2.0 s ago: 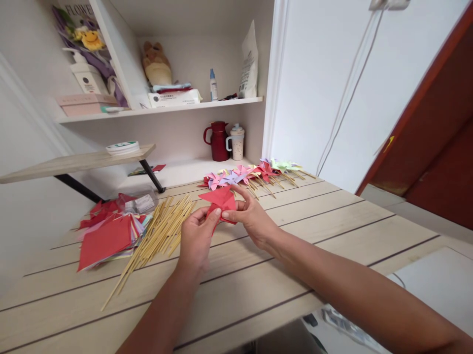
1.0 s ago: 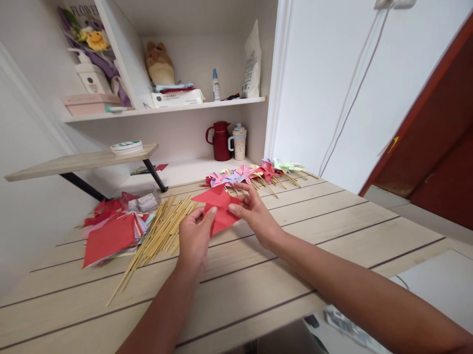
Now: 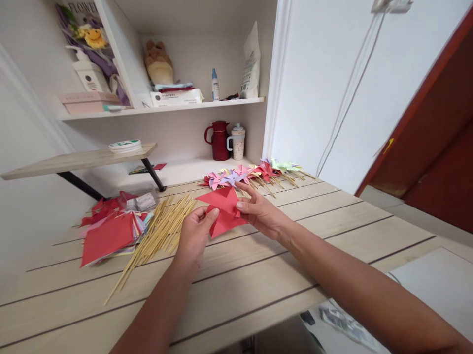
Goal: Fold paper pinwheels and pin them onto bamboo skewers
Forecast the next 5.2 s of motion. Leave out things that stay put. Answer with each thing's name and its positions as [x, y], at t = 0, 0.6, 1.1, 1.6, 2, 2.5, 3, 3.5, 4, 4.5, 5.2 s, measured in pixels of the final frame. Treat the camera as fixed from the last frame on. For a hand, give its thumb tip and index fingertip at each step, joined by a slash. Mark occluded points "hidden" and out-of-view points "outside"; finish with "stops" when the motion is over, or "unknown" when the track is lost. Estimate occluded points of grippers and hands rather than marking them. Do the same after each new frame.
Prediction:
left hand: [223, 209]/[222, 208] [220, 209]/[220, 210] [227, 212]/[224, 213] [226, 213]/[224, 213] [228, 213]/[226, 214] [232, 213]/[230, 214] [224, 213]/[225, 217] [227, 213]/[228, 216] [229, 212]/[229, 214] [227, 212]/[221, 206] [230, 213]/[228, 219]
right hand: [235, 205]/[234, 183] [234, 206]/[234, 207] [231, 211]/[235, 212] [229, 211]/[231, 213] [228, 214]/[233, 215] [231, 213]/[235, 212] [229, 211]/[231, 203] [228, 219]/[232, 179] [229, 212]/[229, 209] [231, 208]/[232, 206] [230, 212]/[232, 211]

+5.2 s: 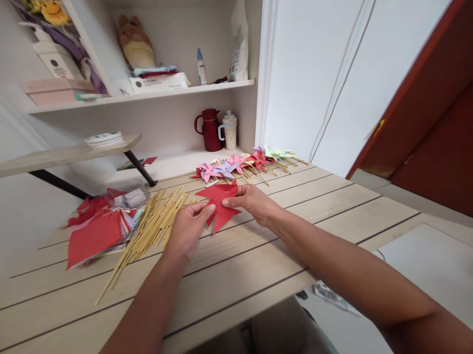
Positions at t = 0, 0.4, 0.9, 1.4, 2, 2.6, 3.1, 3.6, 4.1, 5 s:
red paper pinwheel: [220, 203] [220, 204] [218, 207] [219, 207] [192, 194] [203, 192] [206, 193] [209, 195] [209, 194] [220, 204]
left hand: [220, 205]/[219, 211] [221, 204]/[219, 206] [220, 207]/[217, 211] [222, 209]/[218, 214] [194, 197]/[191, 197] [207, 199]/[206, 200] [209, 200]/[207, 201] [211, 200]/[209, 202] [212, 200]/[210, 204] [214, 205]/[217, 208]
right hand: [220, 203]/[223, 202] [221, 205]/[222, 203] [220, 209]/[222, 208] [219, 209]/[223, 207] [213, 210]/[208, 200] [211, 204]/[215, 209] [212, 203]/[220, 206] [210, 203]/[219, 207] [209, 205]/[217, 207] [218, 204]/[217, 204]

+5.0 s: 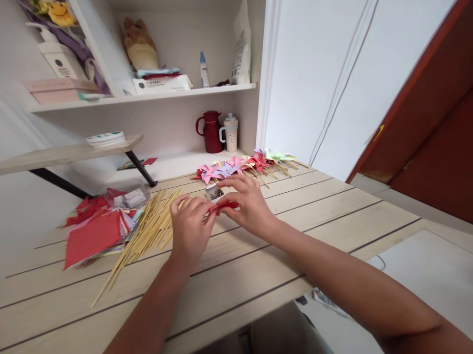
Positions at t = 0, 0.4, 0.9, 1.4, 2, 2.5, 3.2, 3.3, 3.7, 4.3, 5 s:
red paper pinwheel: [220, 206] [221, 203] [224, 190] [218, 198] [217, 201] [211, 201] [211, 206] [213, 205] [214, 204] stops
left hand: [215, 207]/[218, 210] [214, 205]/[216, 205] [207, 194]/[210, 195] [219, 202]/[216, 201] [218, 205]/[215, 206] [209, 202]/[208, 202] [210, 204]/[210, 209] [213, 205]/[212, 209] [214, 206]/[212, 209] stops
right hand: [218, 206]/[217, 206] [220, 205]/[221, 205] [224, 194]/[225, 194] [218, 202]/[220, 203] [217, 204]/[220, 205] [227, 186]/[225, 184] [220, 203]/[223, 206] [221, 201]/[221, 206] [219, 206]/[222, 207] stops

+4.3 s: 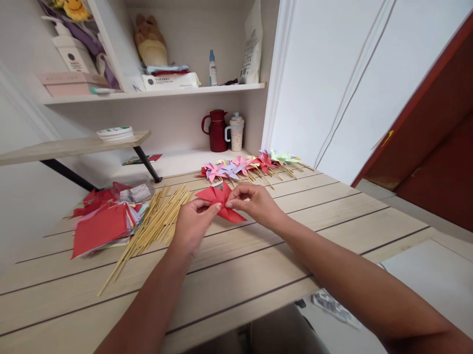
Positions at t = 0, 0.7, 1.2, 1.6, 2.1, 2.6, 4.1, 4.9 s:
red paper pinwheel: [222, 202] [223, 201] [223, 199] [225, 198] [214, 195] [221, 198] stops
left hand: [222, 204]/[219, 206] [223, 205]/[220, 206] [223, 204]/[222, 204] [226, 204]/[222, 204] [215, 197]/[213, 201] [222, 201]/[220, 204] stops
right hand: [224, 204]/[230, 205] [225, 204]/[230, 204] [228, 201]/[233, 203] [229, 201]/[235, 204] [230, 191]/[232, 173] [223, 204]/[223, 202] [226, 201]/[227, 202] [224, 199]/[224, 200]

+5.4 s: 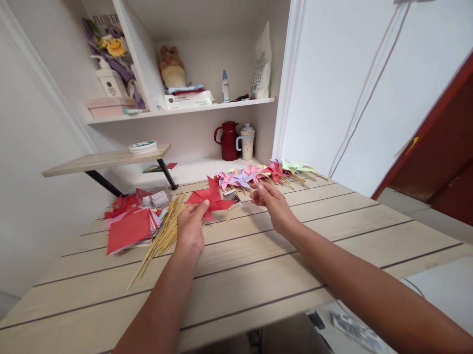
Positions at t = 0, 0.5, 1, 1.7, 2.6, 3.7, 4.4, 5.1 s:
red paper pinwheel: [211, 199] [205, 201] [200, 199] [198, 200] [205, 200] [222, 205] [236, 210] [237, 211]
left hand: [211, 201]/[207, 204] [205, 201]/[202, 206] [198, 201]/[198, 206] [197, 201]/[196, 207] [205, 202]/[204, 208] [222, 206]/[218, 211] [236, 214]/[233, 216] [239, 215]/[235, 217]
right hand: [257, 185]/[251, 189] [243, 197]/[241, 198] [234, 199]/[233, 200] [234, 198]/[236, 200] [242, 221]/[243, 223] [245, 202]/[242, 197] [239, 215]/[240, 213] [239, 211]/[245, 216]

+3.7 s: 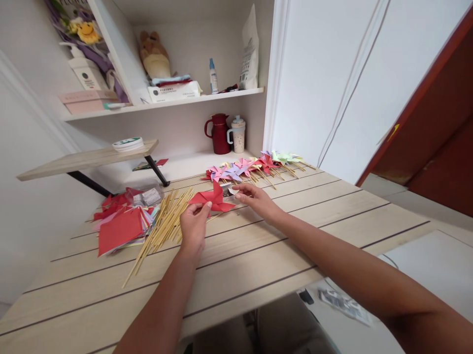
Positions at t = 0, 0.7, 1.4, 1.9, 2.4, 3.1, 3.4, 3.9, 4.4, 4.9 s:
red paper pinwheel: [213, 200] [226, 204] [228, 205] [228, 204] [228, 203] [225, 202] [220, 201] [202, 196] [207, 197] [207, 196]
left hand: [213, 201]/[209, 206] [227, 208]/[224, 210] [230, 208]/[226, 211] [230, 208]/[227, 209] [231, 208]/[226, 207] [224, 205]/[221, 206] [218, 203]/[216, 205] [203, 198]/[198, 202] [206, 199]/[203, 203] [206, 199]/[203, 202]
right hand: [235, 196]/[232, 191] [229, 209]/[230, 206] [229, 205]/[236, 209] [230, 203]/[236, 207] [230, 201]/[236, 206] [232, 197]/[233, 200] [237, 193]/[234, 191] [238, 214]/[237, 211] stops

